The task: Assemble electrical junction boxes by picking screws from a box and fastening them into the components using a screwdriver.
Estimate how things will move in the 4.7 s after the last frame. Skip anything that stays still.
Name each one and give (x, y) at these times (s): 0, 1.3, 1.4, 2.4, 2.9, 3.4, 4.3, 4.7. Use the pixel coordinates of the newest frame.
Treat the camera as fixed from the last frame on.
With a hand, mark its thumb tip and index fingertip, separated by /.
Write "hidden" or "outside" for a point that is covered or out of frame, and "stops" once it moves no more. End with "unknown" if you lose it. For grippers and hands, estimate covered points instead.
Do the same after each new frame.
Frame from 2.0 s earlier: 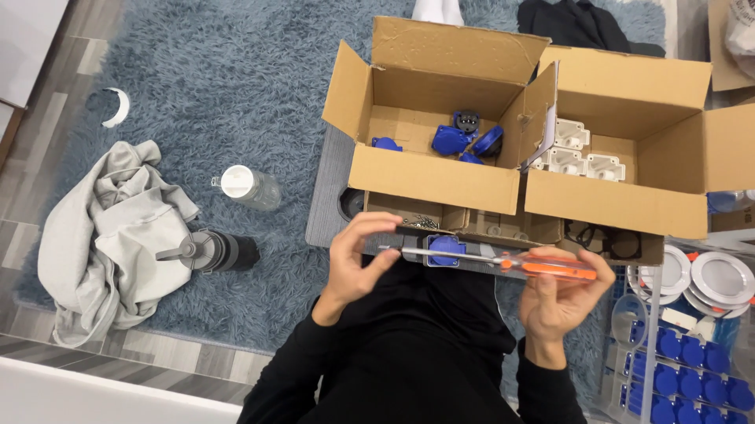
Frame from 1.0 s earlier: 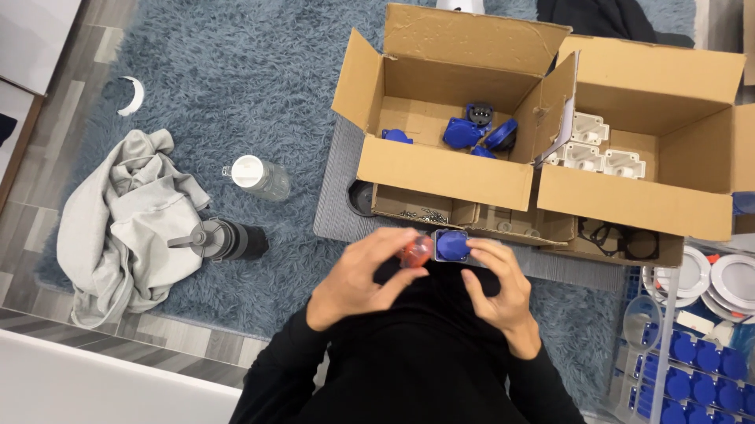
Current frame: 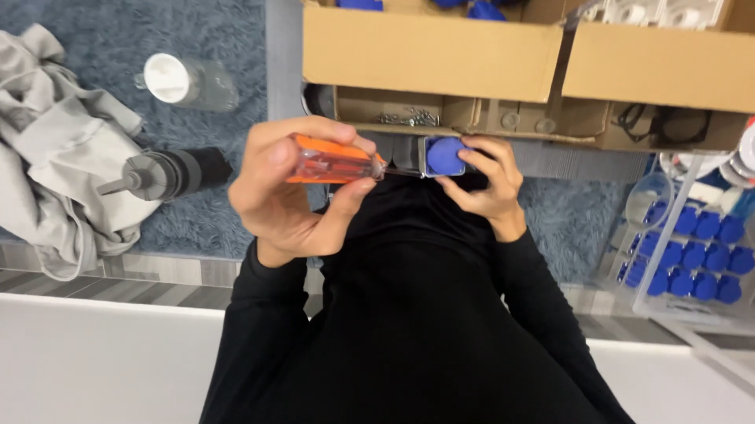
orange-handled screwdriver: (344, 164) (433, 183) (442, 188) (451, 208) (459, 212) (466, 219) (471, 231) (470, 228)
left hand: (364, 169)/(290, 149) (446, 207)/(456, 178) (436, 201)/(465, 173) (462, 226)/(475, 195) (468, 241)/(486, 202) (474, 250)/(494, 208) (463, 235)/(497, 221) (479, 240)/(496, 217)
right hand: (437, 170)/(462, 151) (447, 166)/(466, 143) (447, 165)/(467, 143) (448, 167)/(469, 144) (449, 169)/(468, 144) (447, 191)/(468, 145) (449, 185)/(468, 143) (454, 195)/(469, 145)

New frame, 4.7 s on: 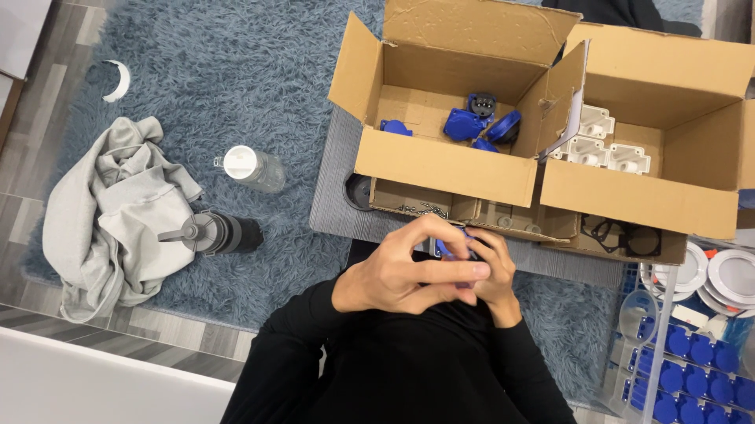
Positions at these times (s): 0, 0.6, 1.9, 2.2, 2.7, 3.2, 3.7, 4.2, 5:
orange-handled screwdriver: (465, 283) (465, 276) (461, 271) (461, 278) (463, 272) (464, 266) (460, 267) (459, 269) (335, 237)
left hand: (471, 295)/(483, 273) (463, 279)/(488, 269) (467, 283)/(481, 260) (468, 296)/(483, 263) (470, 284)/(484, 260) (462, 269)/(485, 254) (460, 269)/(483, 251) (471, 277)/(485, 258) (310, 249)/(356, 221)
right hand: (454, 281)/(467, 242) (451, 277)/(466, 240) (447, 273)/(466, 241) (449, 278)/(467, 244) (446, 269)/(466, 241) (445, 261)/(466, 242) (445, 267)/(466, 244) (451, 273)/(466, 245) (442, 261)/(462, 245)

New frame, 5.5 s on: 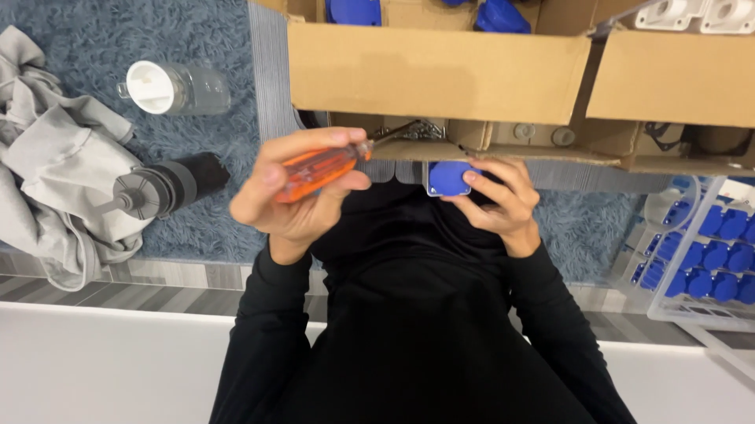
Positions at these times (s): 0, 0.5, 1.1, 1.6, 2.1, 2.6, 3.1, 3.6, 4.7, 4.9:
orange-handled screwdriver: (333, 163) (323, 177) (287, 209) (313, 186) (314, 175) (319, 175) (319, 180) (270, 191) (403, 171) (423, 159)
small metal screw: hidden (406, 114) (467, 171) (474, 164) (480, 157) (473, 154) (466, 170) hidden hidden hidden
left hand: (365, 175)/(277, 175) (360, 188)/(268, 203) (296, 244)/(146, 223) (318, 209)/(198, 170) (319, 191)/(199, 147) (332, 194)/(211, 151) (335, 198)/(210, 142) (308, 207)/(157, 184) (436, 180)/(400, 148) (451, 174)/(436, 128)
right hand: (441, 191)/(468, 175) (444, 190)/(463, 175) (472, 190)/(481, 158) (471, 153)/(478, 138) (482, 139)/(479, 120) (479, 141)/(478, 120) (461, 158)/(460, 140) (427, 172)/(432, 156) (426, 165)/(435, 167) (426, 162)/(434, 165)

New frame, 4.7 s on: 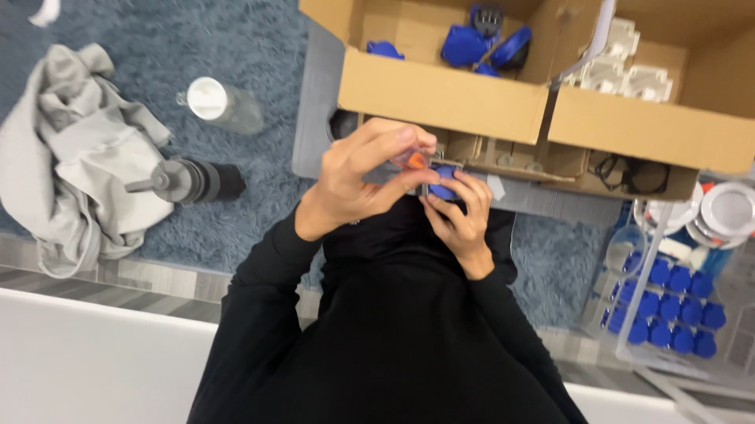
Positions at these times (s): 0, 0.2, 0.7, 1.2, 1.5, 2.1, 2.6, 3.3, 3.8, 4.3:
orange-handled screwdriver: (415, 160) (431, 151) (462, 156) (457, 164) (464, 157) (457, 154) (430, 153) (420, 142) (409, 138) (406, 137)
left hand: (437, 177)/(418, 134) (449, 170)/(444, 122) (483, 182)/(497, 128) (474, 179)/(496, 133) (466, 165)/(500, 127) (455, 147)/(502, 128) (441, 175)/(455, 128) (438, 167)/(434, 114) (420, 161)/(406, 110) (409, 158)/(397, 110)

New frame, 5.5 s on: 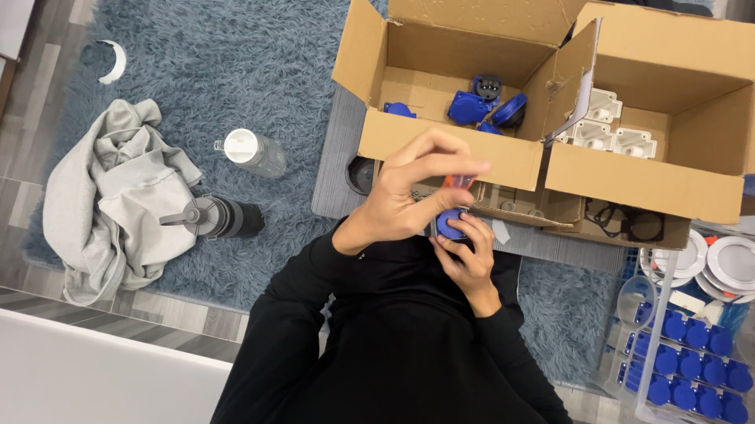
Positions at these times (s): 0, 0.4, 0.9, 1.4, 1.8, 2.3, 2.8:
orange-handled screwdriver: (459, 183) (463, 191) (467, 189) (473, 191) (474, 190) (472, 193) (467, 196)
left hand: (471, 195)/(486, 162) (475, 205)/(490, 166) (474, 197)/(493, 164) (470, 189)/(500, 172) (469, 191)/(500, 173) (474, 191)/(502, 173) (470, 208)/(496, 176)

